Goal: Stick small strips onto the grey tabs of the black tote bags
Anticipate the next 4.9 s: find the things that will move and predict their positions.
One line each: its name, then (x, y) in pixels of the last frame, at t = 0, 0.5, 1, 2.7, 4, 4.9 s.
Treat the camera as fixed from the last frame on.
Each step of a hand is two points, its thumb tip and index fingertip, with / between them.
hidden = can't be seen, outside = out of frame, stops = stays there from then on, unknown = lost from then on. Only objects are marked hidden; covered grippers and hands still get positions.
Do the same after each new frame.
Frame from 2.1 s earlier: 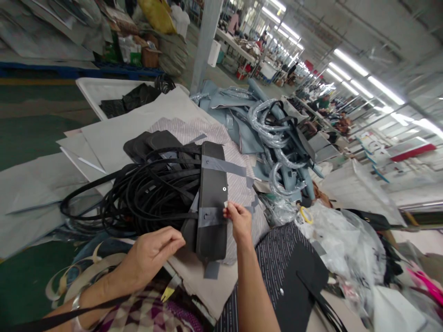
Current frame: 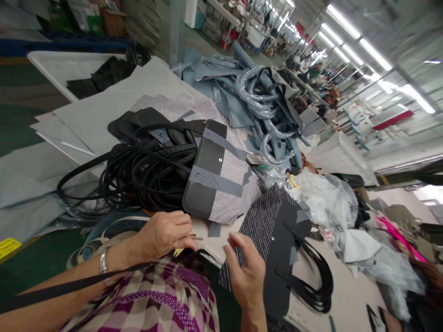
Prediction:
black tote bag panel with handle: (216, 172) (216, 172) (216, 172) (268, 253) (272, 219) (272, 219)
pale strip of adhesive tape: (193, 237) (186, 221) (172, 199) (192, 221) (185, 212) (173, 213)
left hand: (198, 245)/(182, 240) (183, 220)/(183, 226) (170, 197)/(171, 205) (191, 218)/(186, 227) (184, 210)/(179, 218) (174, 214)/(162, 224)
right hand: (233, 249)/(233, 239) (193, 223)/(187, 226) (221, 158)/(221, 162) (303, 283)/(302, 288) (227, 166)/(226, 170) (198, 196)/(196, 188)

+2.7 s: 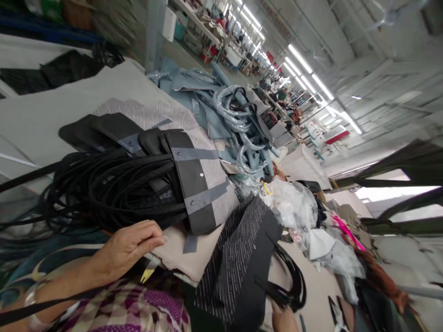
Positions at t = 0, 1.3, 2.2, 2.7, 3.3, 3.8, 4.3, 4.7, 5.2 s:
black tote bag panel with handle: (246, 263) (247, 229) (247, 229) (247, 229) hidden hidden hidden hidden hidden
black tote bag panel with handle: (199, 181) (199, 181) (199, 181) (238, 201) (248, 247) stops
pale strip of adhesive tape: (164, 239) (156, 229) (141, 232) (153, 258) (164, 271) (158, 256) (167, 238) (148, 220) (144, 222)
left hand: (163, 236)/(157, 247) (155, 227)/(149, 237) (142, 233)/(126, 247) (152, 261)/(129, 266) (172, 285)/(145, 271) (160, 265)/(159, 254) (162, 232)/(160, 242) (146, 217)/(144, 229) (143, 221)/(140, 232)
right hand: (277, 288)/(277, 294) (205, 177)/(204, 180) (173, 209)/(171, 201) (283, 226)/(277, 226) (237, 265)/(237, 258) (167, 261)/(161, 263) (189, 206)/(186, 211) (207, 174)/(206, 178) (208, 175)/(211, 181)

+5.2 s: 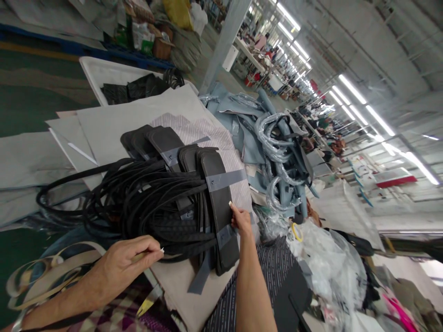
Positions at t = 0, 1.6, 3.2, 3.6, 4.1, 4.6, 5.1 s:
black tote bag panel with handle: hidden (231, 208) (231, 208) (231, 208) (256, 235) (266, 324) (269, 313)
pale strip of adhesive tape: (162, 251) (175, 327) hidden (164, 255) (155, 279) (163, 313) (165, 316)
left hand: (162, 251)/(155, 261) outside/(154, 326) unknown
right hand: (234, 202)/(235, 209) outside/(263, 329) (232, 201)/(236, 205) (202, 244)/(200, 233) (298, 279)/(286, 264) outside (181, 313)/(182, 289)

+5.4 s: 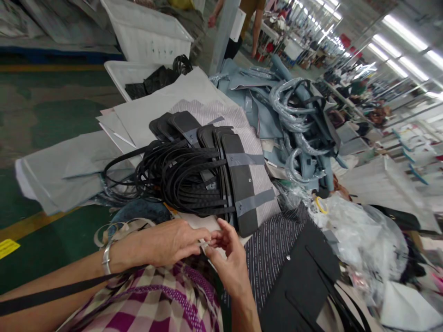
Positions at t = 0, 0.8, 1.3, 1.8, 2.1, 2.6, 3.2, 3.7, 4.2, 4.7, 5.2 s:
black tote bag panel with handle: (245, 183) (245, 183) (245, 183) (245, 183) (245, 183) (245, 183) (245, 183) (264, 190) (286, 287) (293, 241) (293, 241)
pale strip of adhesive tape: (204, 245) (208, 237) (205, 234) (211, 221) (203, 208) (197, 203) (197, 231) (203, 258) (205, 260) (208, 257) (214, 232)
left hand: (197, 249)/(204, 248) (205, 240)/(211, 237) (202, 233)/(203, 239) (207, 225)/(205, 235) (202, 208)/(201, 215) (196, 202)/(196, 206) (195, 231)/(194, 237) (195, 264)/(204, 252) (205, 260)/(200, 262) (210, 260)/(200, 260) (215, 231)/(207, 242)
right hand: (206, 247)/(217, 222) (209, 240)/(219, 222) (210, 235)/(208, 235) (217, 216)/(215, 221) (251, 186)/(250, 189) (246, 176)/(249, 180) (225, 211)/(219, 206) (308, 224)/(299, 219) (319, 314)/(315, 324) (216, 262)/(207, 259) (219, 231)/(214, 233)

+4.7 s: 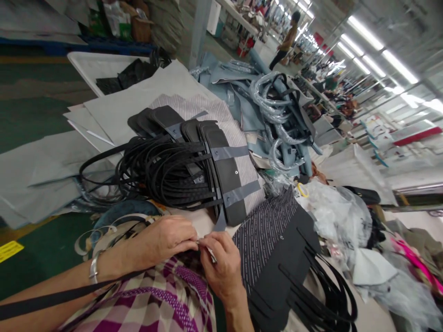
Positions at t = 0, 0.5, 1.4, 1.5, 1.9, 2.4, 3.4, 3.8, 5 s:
black tote bag panel with handle: (233, 176) (233, 176) (233, 176) (233, 176) (233, 176) (260, 178) (262, 225) stops
pale strip of adhesive tape: (198, 243) (203, 220) (190, 206) (190, 206) (180, 204) (188, 236) (187, 228) (189, 218) (189, 210)
left hand: (199, 245)/(191, 247) (203, 218)/(196, 230) (188, 203)/(187, 212) (188, 204)/(187, 212) (183, 201)/(176, 212) (184, 235)/(168, 236) (196, 239)/(177, 230) (190, 214)/(183, 222) (184, 208)/(186, 215)
right hand: (206, 247)/(197, 244) (208, 219)/(203, 222) (233, 170)/(238, 171) (232, 170)/(239, 172) (211, 206)/(212, 195) (313, 221)/(296, 216) (193, 231)/(188, 236) (196, 217)/(193, 220) (233, 170)/(238, 172)

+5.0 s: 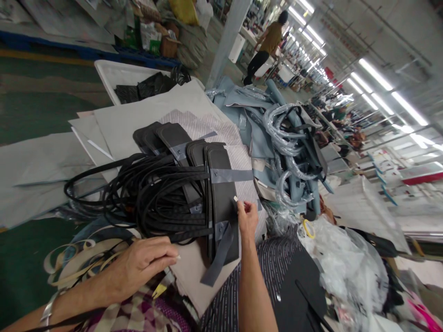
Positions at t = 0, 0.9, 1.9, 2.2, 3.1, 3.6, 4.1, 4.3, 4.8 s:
black tote bag panel with handle: (228, 198) (291, 270) (277, 319) (277, 319) (277, 319) (277, 319) hidden hidden hidden
black tote bag panel with handle: hidden (227, 201) (227, 201) (227, 201) (227, 201) (228, 203) (258, 289) (271, 329) outside
pale strip of adhesive tape: (178, 257) (172, 290) (180, 291) (183, 280) (169, 254) (163, 295) (175, 310) (177, 324) (172, 307)
left hand: (173, 255)/(173, 264) (173, 294)/(160, 304) (179, 294)/(174, 294) (178, 271)/(175, 282) (164, 251)/(162, 262) (159, 283)/(153, 296) (172, 309)/(162, 313) outside/(160, 318) (173, 325)/(165, 304)
right hand: (237, 203)/(241, 204) outside (188, 294)/(181, 300) (221, 228)/(219, 232) (225, 210)/(230, 207) (245, 239)/(242, 228) unknown

